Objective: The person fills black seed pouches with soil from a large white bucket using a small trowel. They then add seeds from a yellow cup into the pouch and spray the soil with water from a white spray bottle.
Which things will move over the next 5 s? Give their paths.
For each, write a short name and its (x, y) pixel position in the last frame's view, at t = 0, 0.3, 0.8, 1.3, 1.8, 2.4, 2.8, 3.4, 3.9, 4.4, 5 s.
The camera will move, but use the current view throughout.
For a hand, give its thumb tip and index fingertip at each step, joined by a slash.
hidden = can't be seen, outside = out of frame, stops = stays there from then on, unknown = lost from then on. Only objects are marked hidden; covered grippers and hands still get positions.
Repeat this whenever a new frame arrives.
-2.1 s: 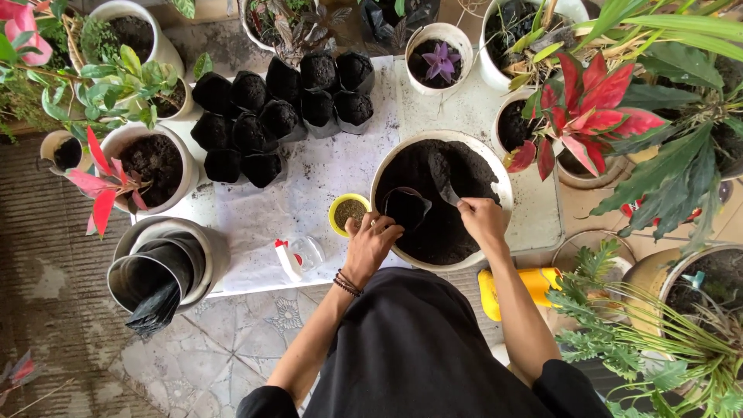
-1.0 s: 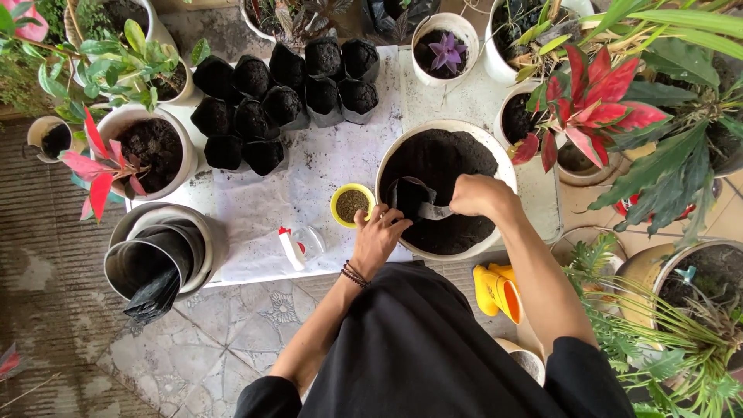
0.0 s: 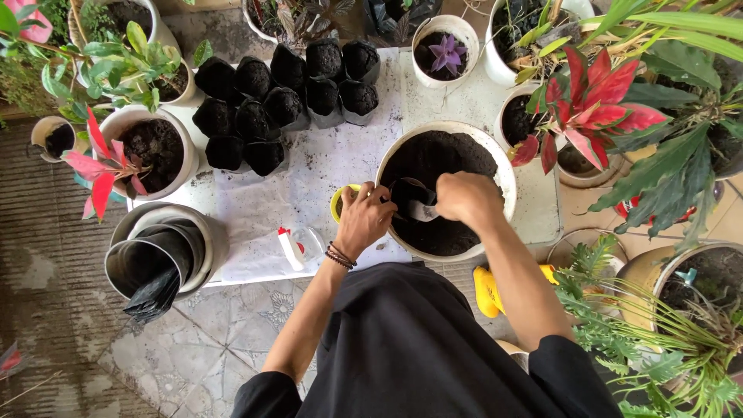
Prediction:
small metal trowel: (427, 211) (425, 207) (421, 204) (483, 190) (449, 192) (462, 192) (474, 202) (444, 217) (435, 205) (424, 205) (419, 196)
right hand: (447, 206)/(453, 213) (441, 203)/(451, 212) (439, 198)/(447, 210) (503, 200)/(499, 219) (456, 205)/(453, 201) (473, 201)/(469, 197) (495, 219)/(487, 212) (465, 213)/(480, 237) (452, 202)/(463, 204) (439, 200)/(447, 200) (442, 190)/(443, 192)

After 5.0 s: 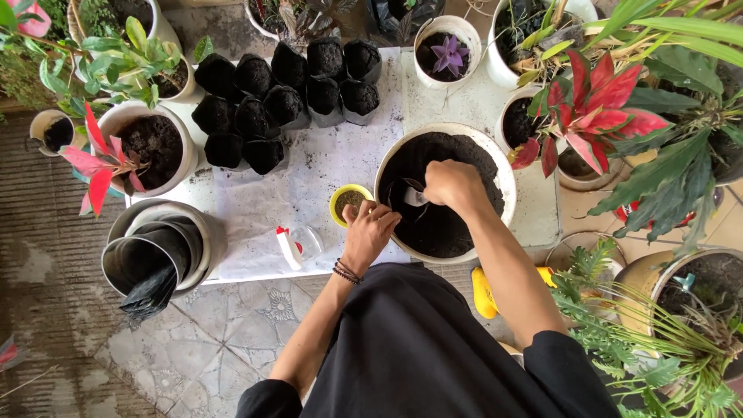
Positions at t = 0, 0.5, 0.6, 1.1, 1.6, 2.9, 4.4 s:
small metal trowel: (418, 197) (428, 207) (428, 206) (429, 200) (422, 213) (422, 209) (448, 195)
left hand: (400, 217)/(397, 219) (399, 217)/(397, 217) (399, 215)/(397, 218) (400, 217)/(398, 217) (398, 220)/(395, 220) (385, 213)/(390, 208) (386, 214)/(393, 207)
right hand: (440, 191)/(441, 194) (458, 199)/(454, 202) (454, 195)/(454, 199) (455, 192)/(453, 201) (449, 207)/(446, 214) (445, 202)/(451, 215) (458, 206)/(452, 201)

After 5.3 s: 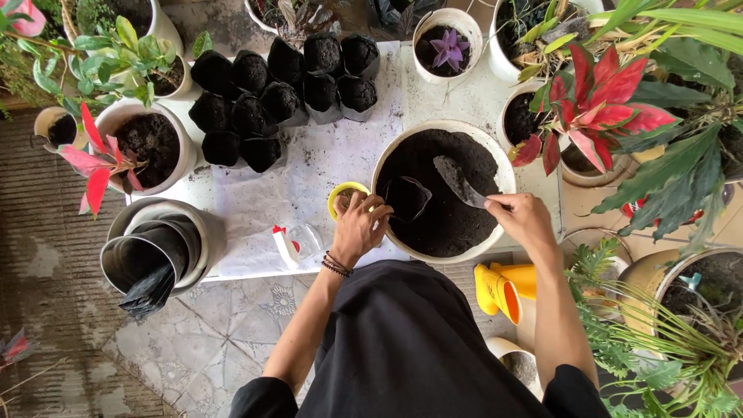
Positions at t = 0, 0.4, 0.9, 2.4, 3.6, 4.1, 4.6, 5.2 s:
small metal trowel: (470, 194) (435, 214) (425, 206) (497, 198) (472, 198) (431, 212) (436, 204) (431, 201)
right hand: (491, 205)/(488, 202) (455, 215)/(467, 235) (443, 205)/(461, 220) (511, 220)/(510, 224) (494, 216)/(488, 208) (449, 209)/(461, 223) (453, 203)/(463, 203) (456, 198)/(466, 207)

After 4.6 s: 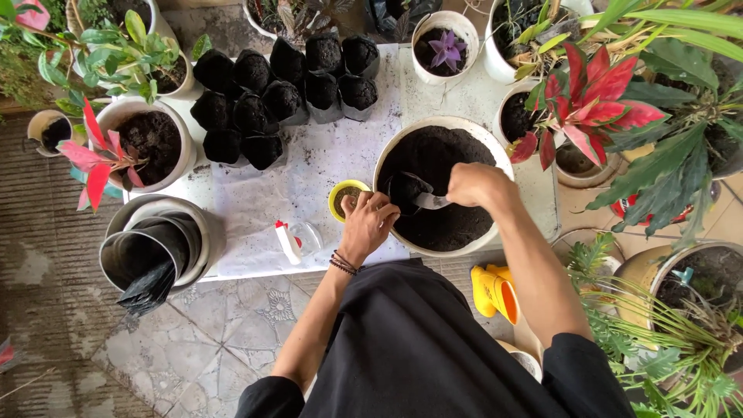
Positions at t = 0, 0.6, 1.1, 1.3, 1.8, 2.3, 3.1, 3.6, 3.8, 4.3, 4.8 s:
small metal trowel: (435, 201) (431, 197) (419, 200) (414, 205) (413, 201) (428, 194) (433, 202) (422, 196) (418, 189) (425, 199) (461, 197)
left hand: (398, 214)/(394, 213) (398, 215)/(393, 214) (388, 208)/(390, 205) (380, 201)/(388, 193) (384, 205)/(387, 204) (385, 205)/(387, 206) (398, 215)/(395, 214) stops
right hand: (452, 199)/(462, 200) (455, 193)/(465, 202) (443, 194)/(450, 209) (433, 195)/(442, 211) (433, 189)/(440, 207) (450, 188)/(460, 202) (457, 198)/(469, 210) (442, 190)/(449, 200) (437, 185)/(443, 196) (449, 200)/(458, 216) (487, 197)/(493, 225)

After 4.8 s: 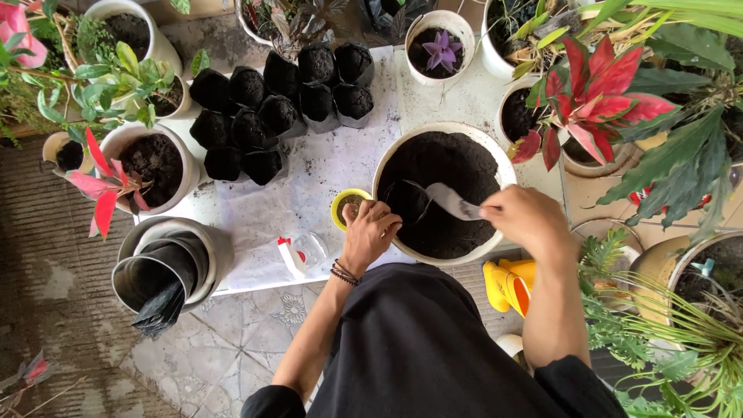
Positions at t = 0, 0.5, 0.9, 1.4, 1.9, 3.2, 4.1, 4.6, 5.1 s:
small metal trowel: (461, 207) (455, 195) (454, 193) (477, 200) (436, 217) (432, 209) (434, 201) (421, 206) (437, 214)
right hand: (487, 206)/(495, 234) (461, 216)/(461, 217) (464, 199)/(462, 196) (500, 216)/(497, 212) (459, 213)/(470, 228) (455, 203)/(467, 215) (461, 199)/(464, 205) (443, 201)/(450, 218) (467, 216)/(474, 234)

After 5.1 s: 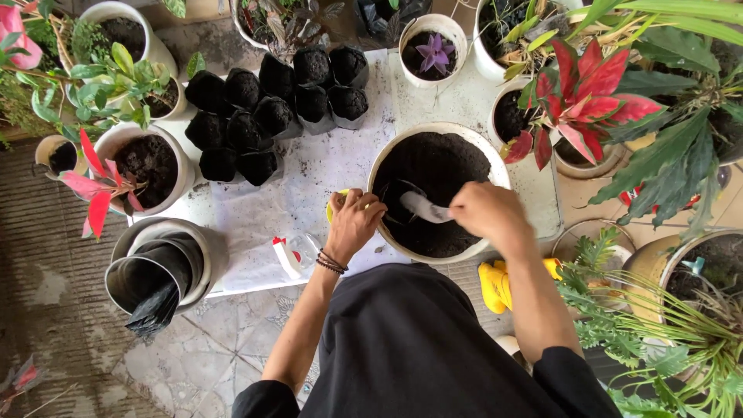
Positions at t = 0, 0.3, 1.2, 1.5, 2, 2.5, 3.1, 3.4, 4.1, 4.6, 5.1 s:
small metal trowel: (432, 210) (485, 197) (462, 197) (450, 217) (438, 209) (426, 203) (429, 218) (420, 220) (442, 206) (440, 215) (434, 216)
left hand: (383, 211)/(381, 210) (382, 212)/(382, 211) (383, 216)/(385, 211) (384, 216)/(385, 213) (387, 214)/(387, 212) (386, 213)/(386, 212) (386, 214)/(386, 213) (385, 215)/(385, 214) (385, 216)/(385, 214) (401, 227)/(398, 219) (405, 222)/(400, 222)
right hand: (461, 212)/(468, 230) (495, 223)/(495, 224) (478, 213)/(474, 208) (476, 221)/(473, 232) (460, 204)/(468, 216) (456, 203)/(466, 215) (450, 216)/(464, 226) (447, 216)/(463, 223) (473, 205)/(488, 214) (463, 210)/(477, 226) (457, 208)/(460, 212)

